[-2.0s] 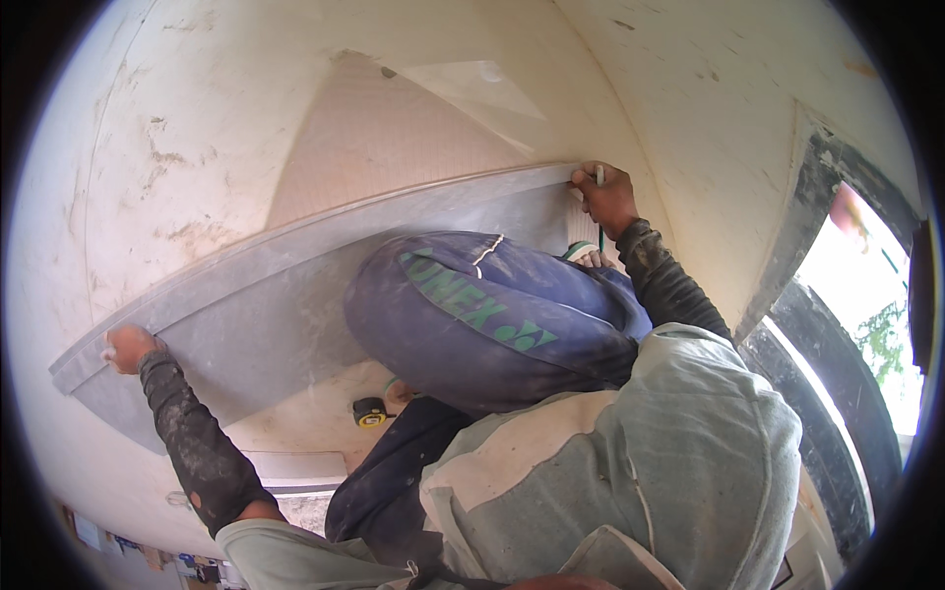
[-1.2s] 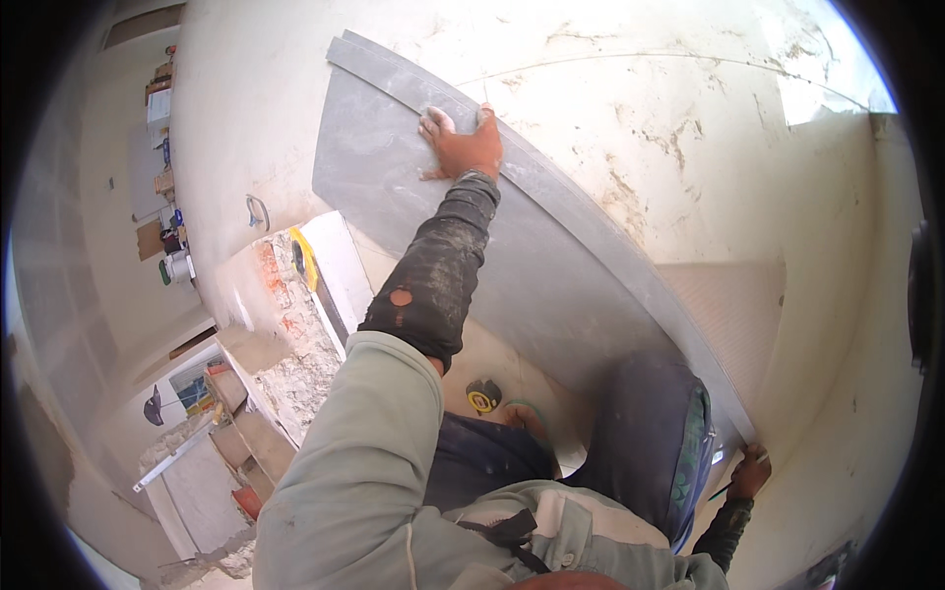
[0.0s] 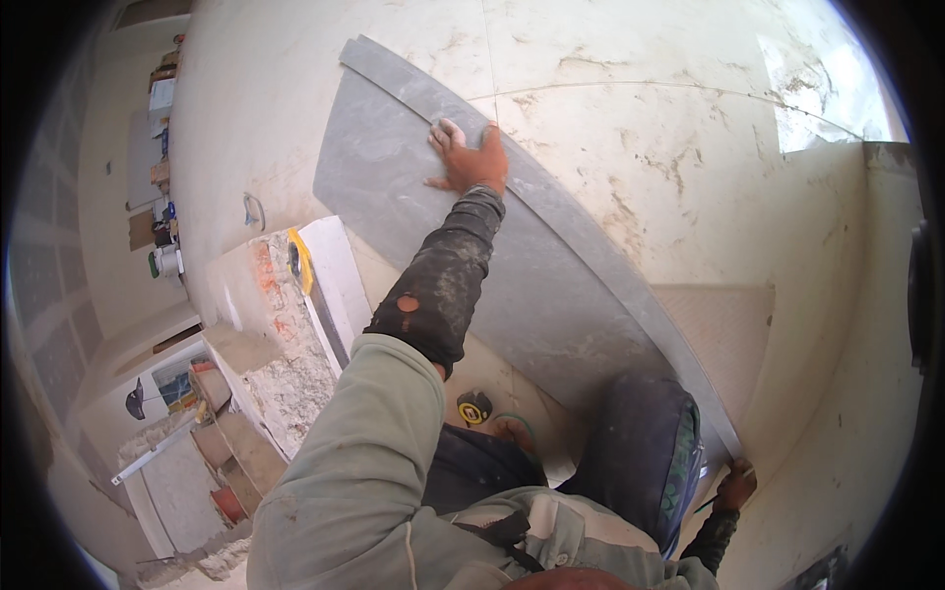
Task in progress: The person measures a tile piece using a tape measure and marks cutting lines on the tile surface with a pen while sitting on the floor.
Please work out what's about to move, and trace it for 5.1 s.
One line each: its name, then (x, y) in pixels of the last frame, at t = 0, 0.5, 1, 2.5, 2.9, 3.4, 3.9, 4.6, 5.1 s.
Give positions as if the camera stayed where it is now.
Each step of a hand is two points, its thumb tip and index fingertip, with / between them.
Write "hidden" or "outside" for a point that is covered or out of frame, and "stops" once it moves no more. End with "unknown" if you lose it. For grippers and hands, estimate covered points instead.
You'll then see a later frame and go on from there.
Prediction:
long metal straightedge: (569, 224) (570, 225) (584, 265) (494, 129) (483, 129) (555, 208) (582, 252) (575, 248) (569, 250)
green pen: (713, 499) (711, 500) (751, 495) (370, 31) (361, 40) (466, 93) (681, 314) (752, 435) (764, 457)
left hand: (495, 125)/(439, 121) (469, 124)/(438, 120) (454, 117)/(438, 115) (490, 136)/(465, 126) (490, 136)/(461, 125) (481, 125)/(449, 122) (469, 124)/(439, 121) (456, 117)/(430, 117) (452, 116)/(426, 116)
right hand: (740, 461)/(735, 463) (737, 462)/(731, 466) (748, 482)/(751, 480) (375, 25)/(378, 28) (370, 20)/(374, 22) (478, 82)/(482, 81) (716, 343)/(703, 324) (776, 463)/(772, 440) (784, 473)/(780, 458)

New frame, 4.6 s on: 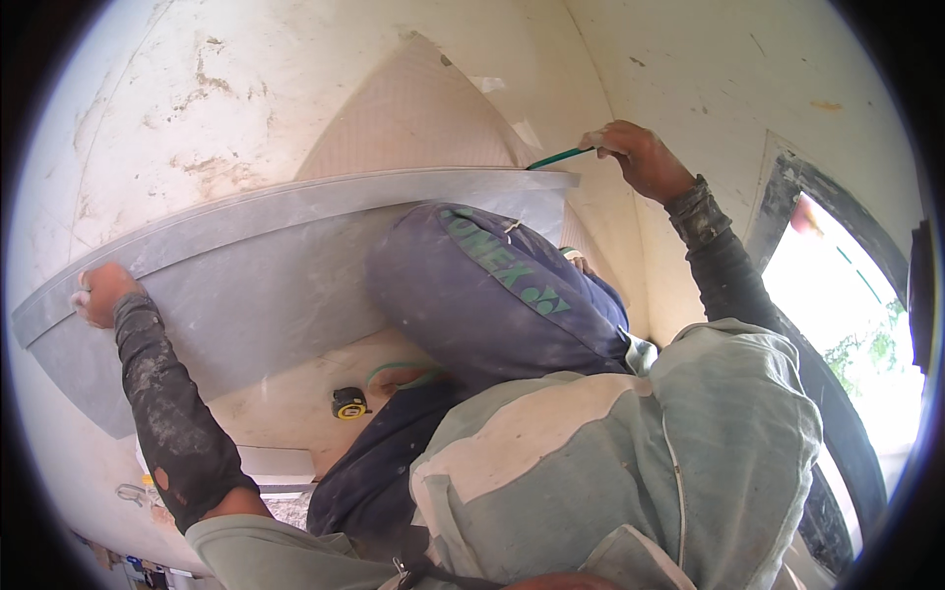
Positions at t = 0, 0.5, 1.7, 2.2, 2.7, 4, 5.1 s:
long metal straightedge: (254, 214) (254, 220) (268, 207) (226, 205) (185, 209) (200, 207) (248, 189)
green pen: (561, 155) (598, 157) (319, 151) (83, 244) hidden (67, 266) hidden
left hand: (83, 275)/(79, 296) (82, 277)/(78, 299) (84, 269)/(79, 295) (88, 267)/(82, 292) (95, 258)/(88, 284) (93, 262)/(84, 284) (106, 259)/(87, 310)
right hand: (616, 151)/(587, 140) (634, 149)/(615, 143) (331, 105)/(317, 120) (56, 233)/(57, 226) unknown

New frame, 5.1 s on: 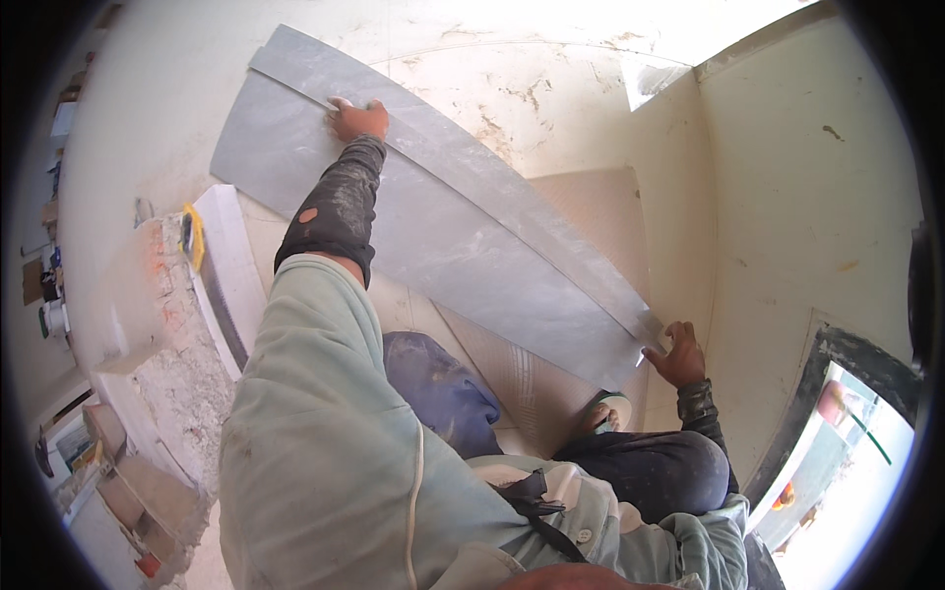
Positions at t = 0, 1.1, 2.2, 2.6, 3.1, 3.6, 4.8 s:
large grey rectangular tile: (440, 233) (440, 233) (440, 233) (464, 224) (446, 207) (449, 213) (450, 221)
long metal straightedge: (480, 177) (459, 235) (657, 249) (650, 240) (656, 201) (645, 160) (645, 160)
green pen: hidden hidden hidden hidden (699, 429) (693, 388) (692, 387)
left hand: (376, 102)/(329, 101) (465, 187)/(464, 191) (661, 265)/(639, 255) (538, 197)/(524, 182) (386, 264)/(370, 254) (398, 269)/(365, 265) (396, 249)/(403, 253)
right hand: (652, 354)/(672, 335) (632, 422)/(637, 411) (628, 436)/(640, 424) (632, 451)/(648, 441) (660, 400)/(684, 383) (655, 364)/(668, 355) (639, 370)/(642, 352)

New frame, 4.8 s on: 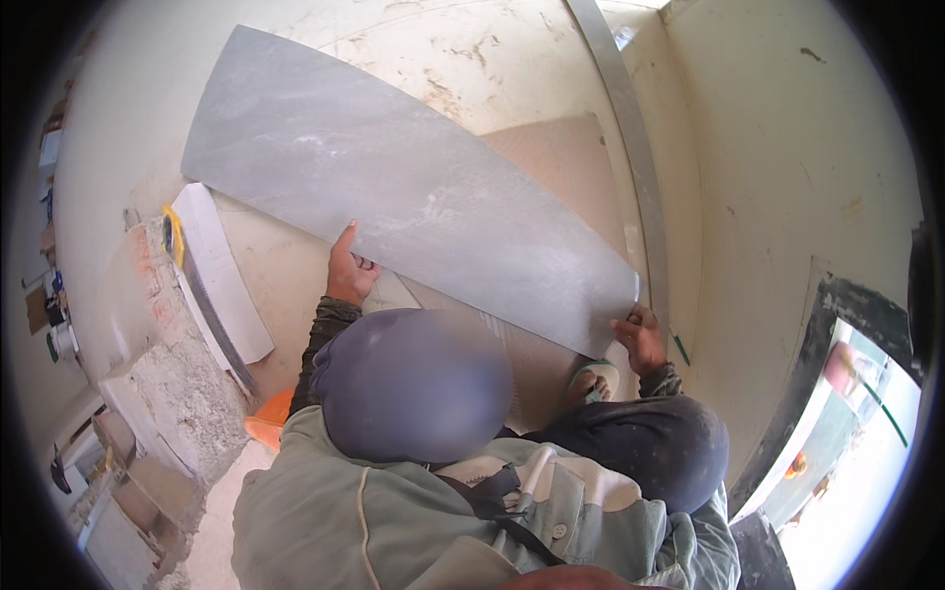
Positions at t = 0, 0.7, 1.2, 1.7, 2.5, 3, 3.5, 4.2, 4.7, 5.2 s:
large grey rectangular tile: (416, 192) (422, 182) (366, 166) hidden hidden hidden hidden hidden hidden hidden
left hand: (351, 223)/(362, 228) (344, 224)/(358, 232) (297, 375)/(320, 371) (250, 505)/(279, 490) unknown
right hand: (620, 331)/(623, 311) (644, 302)/(630, 293) (678, 316)/(673, 309) (800, 568)/(782, 475) unknown

